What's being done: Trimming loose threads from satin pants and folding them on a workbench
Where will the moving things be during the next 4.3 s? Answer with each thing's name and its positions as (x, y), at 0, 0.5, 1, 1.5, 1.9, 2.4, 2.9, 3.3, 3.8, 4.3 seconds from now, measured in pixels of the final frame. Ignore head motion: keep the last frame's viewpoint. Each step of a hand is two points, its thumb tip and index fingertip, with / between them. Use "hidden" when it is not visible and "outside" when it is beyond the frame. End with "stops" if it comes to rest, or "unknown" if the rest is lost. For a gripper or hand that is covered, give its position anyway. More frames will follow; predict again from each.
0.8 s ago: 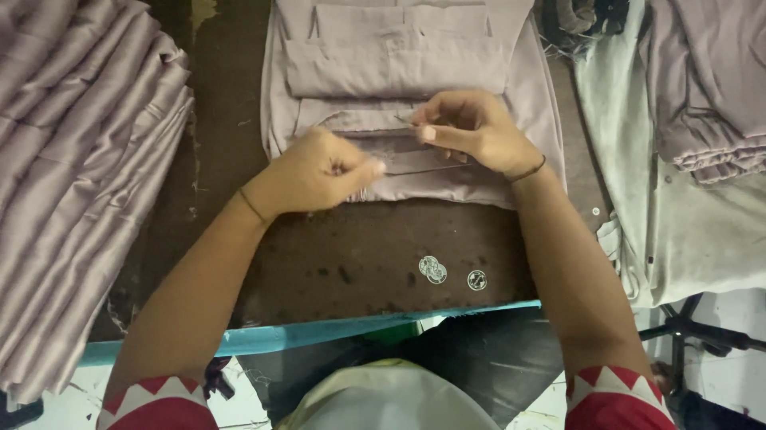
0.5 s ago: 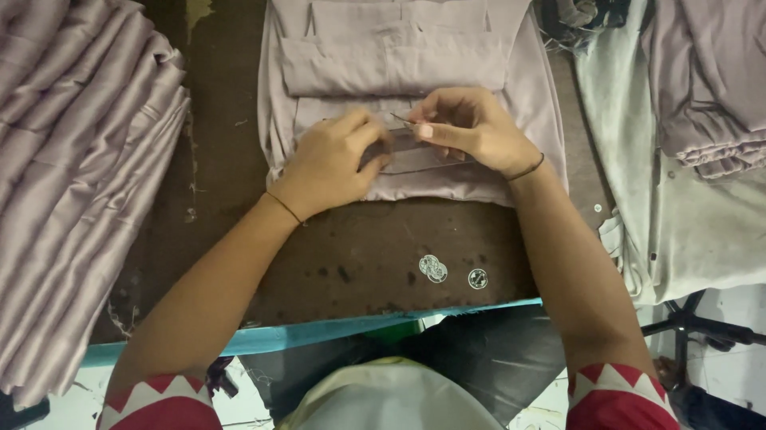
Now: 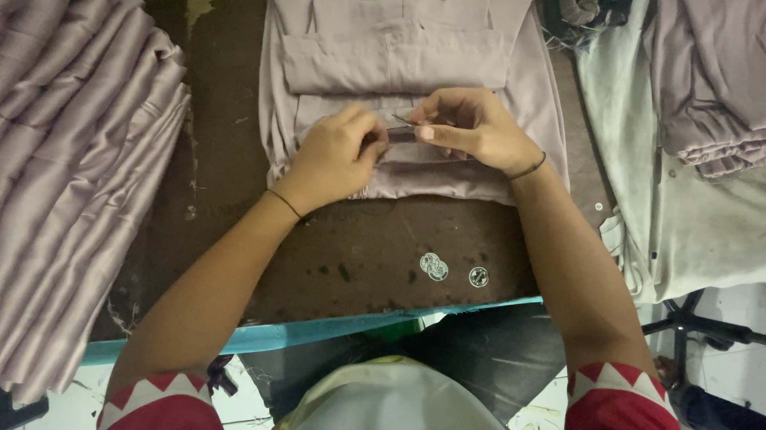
small metal thread snips: (418, 125) (415, 133) (408, 141) (408, 145) (407, 144) (444, 124) (483, 126) (513, 123) (536, 57) (405, 80)
left hand: (383, 153)/(381, 144) (376, 138)/(377, 132) (380, 134)/(377, 129) (382, 137)/(379, 132) (381, 136)/(378, 132) (316, 95)/(323, 103) (308, 152)/(294, 125) (303, 126)/(299, 129) (311, 79)/(308, 63) (349, 84)/(348, 77)
right hand: (419, 135)/(415, 124) (412, 146)/(412, 131) (405, 153)/(404, 139) (406, 157)/(402, 140) (404, 155)/(401, 142) (430, 135)/(427, 121) (473, 167)/(471, 137) (496, 141)/(492, 134) (513, 64)/(526, 41) (392, 94)/(396, 57)

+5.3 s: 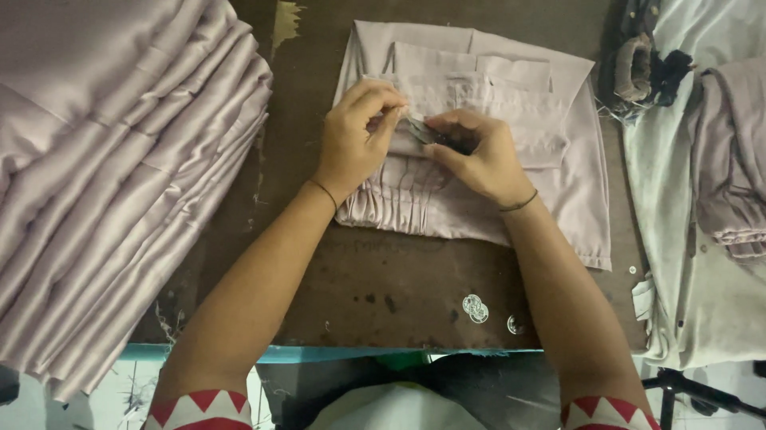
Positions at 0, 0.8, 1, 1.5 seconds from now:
small metal thread snips: (432, 135) (443, 135) (453, 130) (466, 128)
left hand: (402, 106)/(403, 108) (387, 100)/(392, 98) (323, 75)/(328, 69) (392, 138)/(391, 125)
right hand: (426, 148)/(427, 122) (426, 150)/(428, 128) (438, 140)/(438, 119) (455, 125)/(453, 108)

